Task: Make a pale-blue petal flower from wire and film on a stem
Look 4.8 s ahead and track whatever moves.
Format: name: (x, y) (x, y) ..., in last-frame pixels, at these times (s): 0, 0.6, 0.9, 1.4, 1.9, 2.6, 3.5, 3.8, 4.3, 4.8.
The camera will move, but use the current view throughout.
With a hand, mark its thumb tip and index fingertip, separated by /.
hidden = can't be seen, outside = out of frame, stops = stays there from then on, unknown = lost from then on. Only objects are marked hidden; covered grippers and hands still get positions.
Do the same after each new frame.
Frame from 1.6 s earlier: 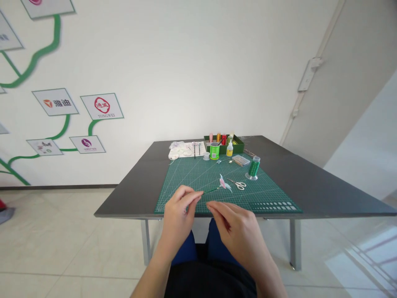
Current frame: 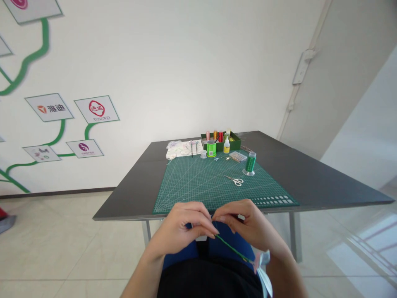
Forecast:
pale-blue and pink flower on green stem: (252, 262) (235, 194) (233, 192) (235, 196) (237, 210) (246, 206) (244, 197) (237, 192) (232, 190) (221, 181)
left hand: (216, 230)/(220, 238) (211, 201)/(213, 201) (210, 197)/(212, 200) (208, 201)/(213, 205) (211, 208)/(213, 212) (215, 205)/(215, 209) (216, 200)/(219, 203) (213, 197)/(215, 199) (209, 196)/(210, 198) (202, 191)/(202, 192)
right hand: (215, 214)/(212, 225) (216, 212)/(205, 216) (222, 214)/(209, 214) (226, 210)/(216, 214) (215, 192)/(214, 203) (214, 208)/(213, 212) (220, 207)/(212, 208) (219, 209)/(211, 208) (218, 214)/(208, 212) (213, 222)/(203, 221)

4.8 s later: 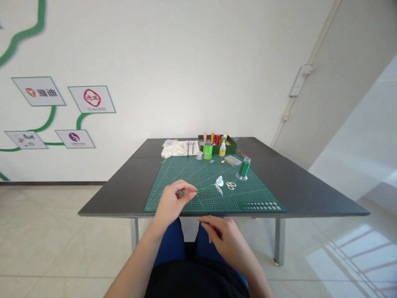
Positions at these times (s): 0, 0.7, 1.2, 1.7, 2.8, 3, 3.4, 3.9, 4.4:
pale-blue and pink flower on green stem: (215, 185) (186, 154) (175, 147) hidden (175, 151) stops
thin black brush: hidden (212, 144) (212, 144) (212, 144) (212, 143) (212, 143) (212, 142) (213, 140) (207, 137)
left hand: (196, 193)/(196, 193) (182, 165)/(179, 164) (175, 154)/(174, 153) unknown
right hand: (204, 224)/(194, 222) (214, 195)/(209, 194) (218, 191)/(214, 192) stops

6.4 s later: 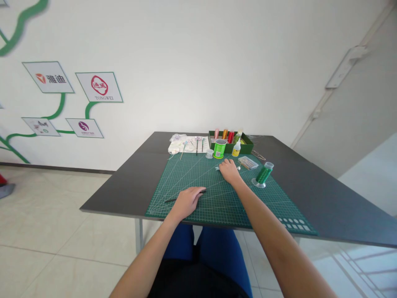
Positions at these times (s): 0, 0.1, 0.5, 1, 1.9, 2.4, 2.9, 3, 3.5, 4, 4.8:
thin black brush: (185, 196) (185, 196) (183, 188) (192, 175) (190, 173) (195, 175) stops
small pale-blue petal cluster on wire: (217, 168) (216, 168) (213, 164) (208, 168) stops
left hand: (201, 194)/(207, 189) (201, 194)/(207, 189) (199, 182)/(203, 181) (203, 169)/(206, 168) (202, 166)/(204, 164) (208, 172)/(211, 166) stops
right hand: (222, 168)/(220, 170) (221, 169)/(219, 171) (213, 168)/(213, 170) (207, 173)/(208, 173) (208, 172)/(210, 172) stops

